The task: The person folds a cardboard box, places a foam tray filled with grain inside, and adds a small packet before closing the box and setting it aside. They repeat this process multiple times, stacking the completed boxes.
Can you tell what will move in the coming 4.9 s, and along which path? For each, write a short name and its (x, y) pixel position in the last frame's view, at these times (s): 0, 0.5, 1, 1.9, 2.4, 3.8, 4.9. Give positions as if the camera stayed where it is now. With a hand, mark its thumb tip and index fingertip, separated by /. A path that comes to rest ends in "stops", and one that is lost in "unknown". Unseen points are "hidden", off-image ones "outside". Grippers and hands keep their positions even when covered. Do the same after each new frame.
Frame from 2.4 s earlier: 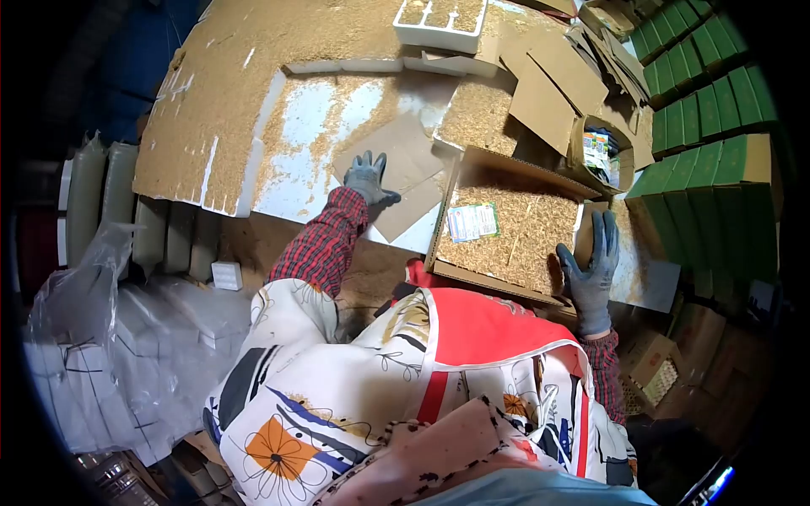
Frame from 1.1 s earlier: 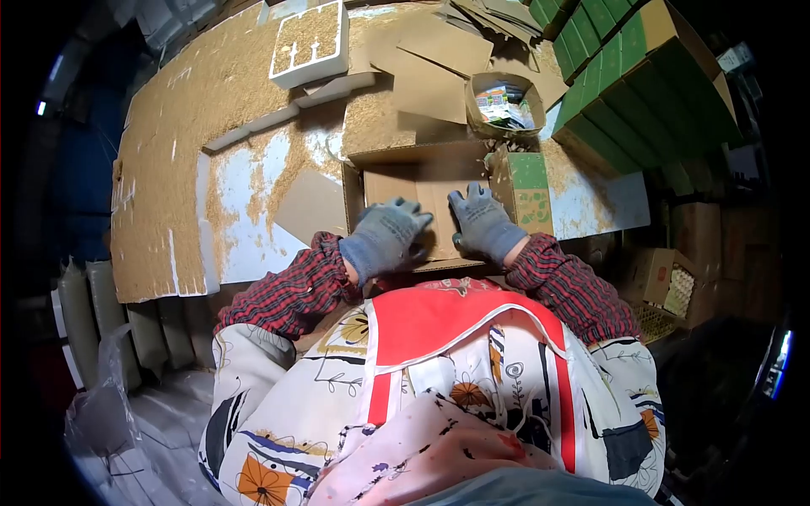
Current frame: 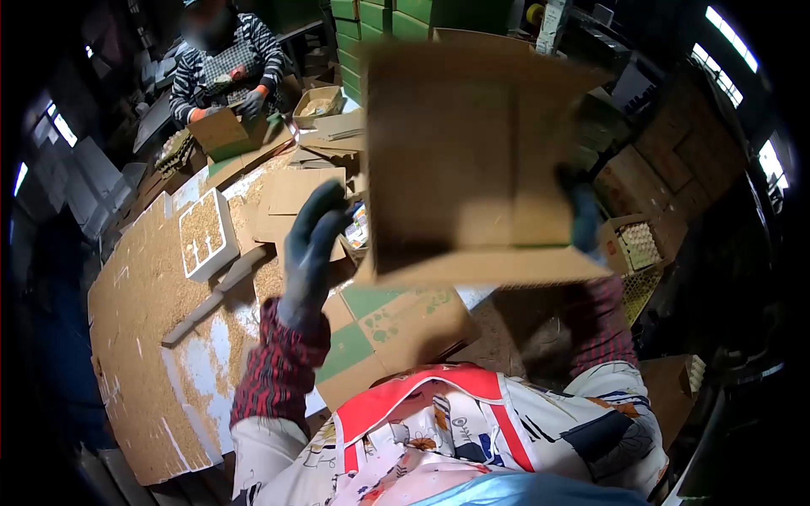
green and brown cardboard box: (468, 171) (527, 48) (405, 79) stops
green and brown cardboard box: (386, 335) (386, 335) (374, 331) (297, 403) (327, 352) (361, 323) (394, 334)
white foam tray of grain: (190, 430) (190, 430) (190, 430) (190, 430) (190, 430) (190, 430) (310, 357)
left hand: (333, 212)/(336, 184) (469, 122)/(436, 79) (338, 374)/(295, 370) (302, 393)/(301, 356) (382, 347)/(382, 325) (203, 475)/(212, 486) (243, 387)/(247, 366)
right hand: (567, 192)/(552, 167) (592, 57)/(583, 57) (480, 274)/(476, 264) (376, 277)/(385, 243) (421, 364)/(395, 301) (375, 266)/(376, 262) (339, 275)/(338, 291)

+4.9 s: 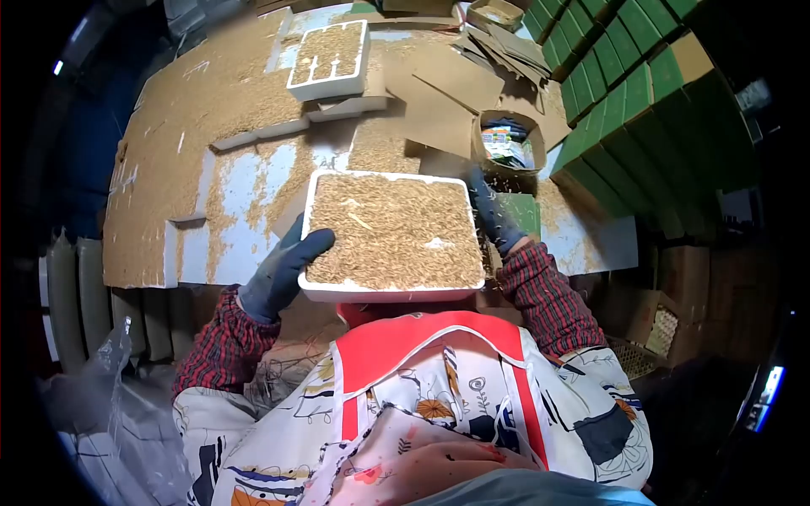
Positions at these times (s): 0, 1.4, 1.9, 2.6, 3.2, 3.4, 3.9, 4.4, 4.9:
green and brown cardboard box: (483, 259) (409, 233) (412, 242) (406, 235) (775, 153) hidden hidden hidden hidden
green and brown cardboard box: (516, 218) (516, 218) (516, 218) (516, 218) (516, 218) (516, 218) (516, 218) (435, 246) (435, 255)
brown cardboard sheet: (291, 213) (310, 197) (400, 231) (398, 237) hidden hidden hidden hidden hidden
left hand: (329, 234)/(338, 211) (310, 214)/(305, 208) (413, 278)/(428, 268) (369, 223)/(362, 215) (718, 121)/(697, 68) (713, 116)/(701, 68) (547, 187)/(533, 143) (382, 265)/(357, 240) (415, 313)/(422, 252)
right hand: (472, 173)/(453, 187) (454, 233)/(480, 191) (440, 233)/(439, 202) (441, 227)/(463, 207) unknown

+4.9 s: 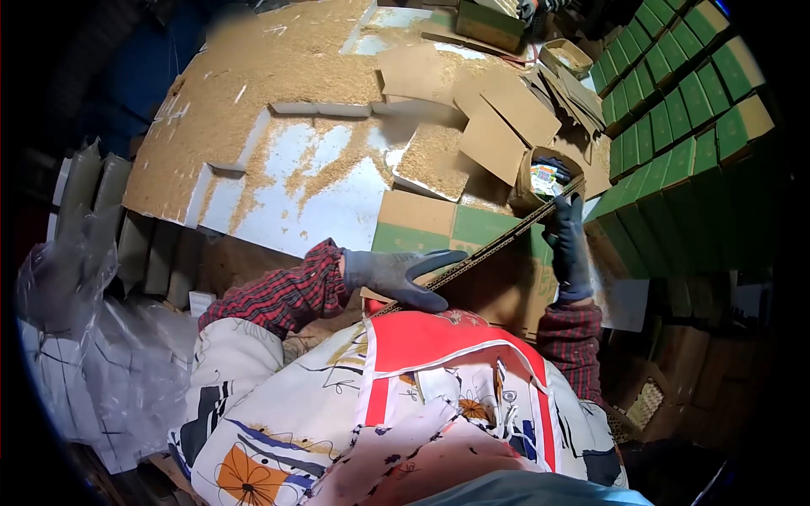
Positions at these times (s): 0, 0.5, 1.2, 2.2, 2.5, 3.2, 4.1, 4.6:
green and brown cardboard box: (481, 256) (489, 244) (467, 209) (490, 251) (491, 259) (458, 245) stops
white foam tray of grain: (434, 161) (434, 161) hidden (452, 160) (407, 156) (434, 233) (453, 254) (449, 254)
left hand: (441, 309)/(459, 256) (478, 215)/(481, 182) (430, 165)/(439, 148) (426, 154)/(423, 172) (370, 144)/(374, 149) (393, 174)/(404, 167) (422, 223)/(426, 215) (481, 165)/(463, 125)
right hand: (562, 199)/(566, 187) (517, 263)/(532, 238) (606, 241)/(571, 208) (540, 223)/(550, 226) (535, 228)/(541, 212) (520, 198)/(497, 203) (549, 184)/(559, 184) (567, 166)/(568, 171)

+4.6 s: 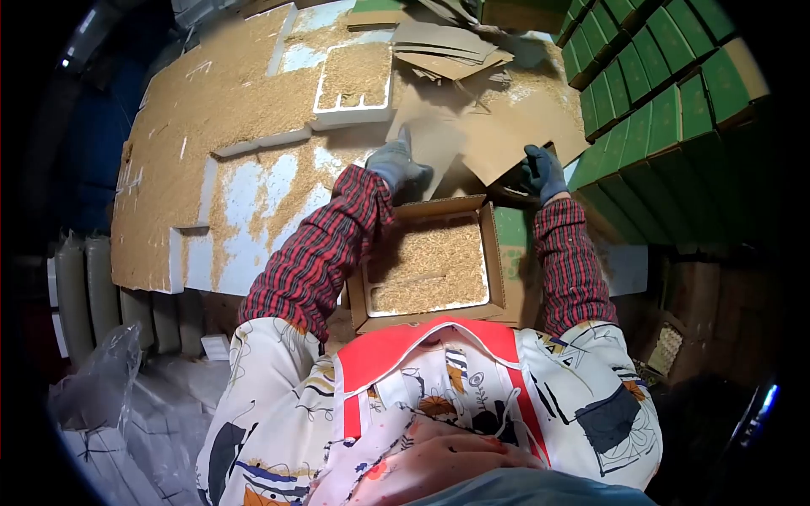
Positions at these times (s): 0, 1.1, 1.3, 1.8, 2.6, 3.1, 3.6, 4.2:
green and brown cardboard box: (425, 263) (425, 263) (425, 263) (425, 263) (425, 263) (422, 268) (602, 276) hidden
brown cardboard sheet: (428, 149) (342, 177) (387, 212) (430, 271) (422, 278) (409, 277) (593, 268) hidden
small printed packet: hidden (410, 294) (377, 335) (377, 335) hidden hidden hidden hidden
left hand: (430, 172)/(403, 129) (304, 203)/(307, 176) (348, 210)/(355, 173) (302, 264)/(333, 199) (408, 319)/(412, 300) (364, 263)/(359, 246) (508, 225)/(514, 179) (751, 128)/(742, 85)
right hand: (533, 143)/(535, 149) (443, 269)/(453, 229) (442, 195)/(448, 157) (474, 261)/(461, 255) (479, 286)/(477, 282) (461, 257)/(481, 231) (661, 298)/(671, 257) unknown

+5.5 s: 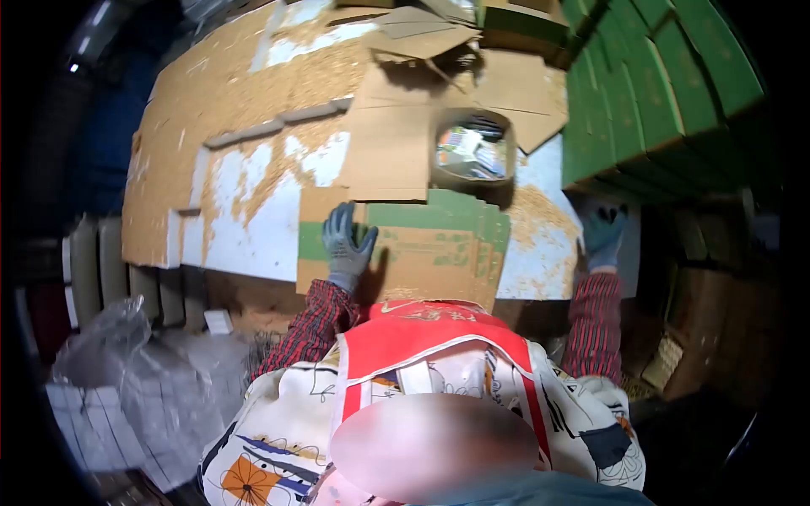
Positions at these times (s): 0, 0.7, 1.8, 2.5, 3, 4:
green and brown cardboard box: (399, 247) (312, 221) (286, 210) (271, 226) (280, 221) (293, 222)
left hand: (373, 230)/(352, 203) (287, 262)/(263, 224) (246, 281)/(265, 234) (219, 203)/(203, 182) (235, 245)/(251, 223) (247, 236)/(245, 214)
right hand: (615, 212)/(602, 215) (374, 241)/(406, 224) (325, 188)/(351, 158) (289, 234)/(302, 201) (345, 210)/(375, 182) (340, 140)/(343, 137)

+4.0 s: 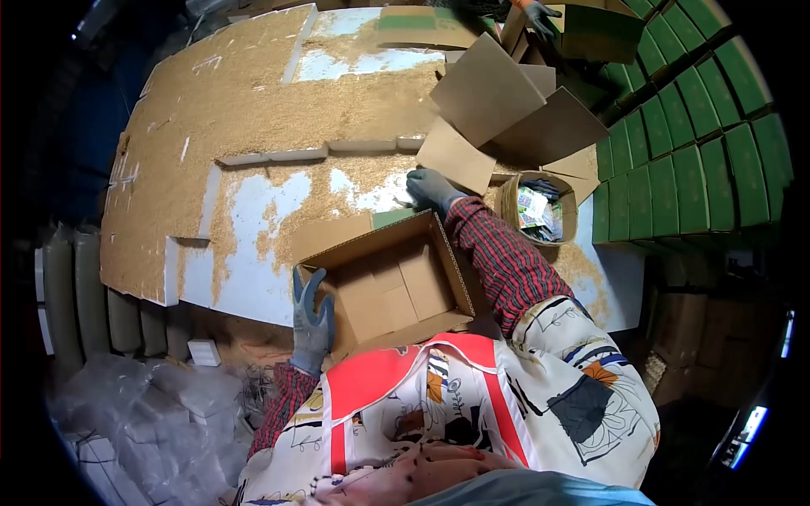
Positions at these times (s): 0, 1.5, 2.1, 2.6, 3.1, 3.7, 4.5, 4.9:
green and brown cardboard box: (383, 285) (373, 297) (404, 291) (403, 287) (403, 298) (431, 296) (445, 304) (404, 294)
white foam tray of grain: hidden (447, 247) (405, 298) (408, 298) (401, 298) (440, 307) (440, 307) hidden
brown cardboard sheet: hidden hidden hidden hidden hidden hidden (539, 144) (406, 297)
small printed packet: hidden hidden hidden hidden hidden (543, 209) (545, 268) hidden
left hand: (327, 301)/(322, 274) (316, 263)/(307, 240) (336, 278)/(316, 248) (336, 279)/(323, 243) (333, 281)/(320, 248) (362, 267)/(344, 232) (463, 161)/(473, 137) (355, 350)/(367, 345)
right hand: (405, 185)/(404, 180) (516, 216)/(484, 187) (421, 260)/(414, 244) (416, 254)/(416, 243) (429, 290)/(429, 285) (547, 220)/(546, 213) (539, 272)/(550, 260) (498, 294)/(502, 274)

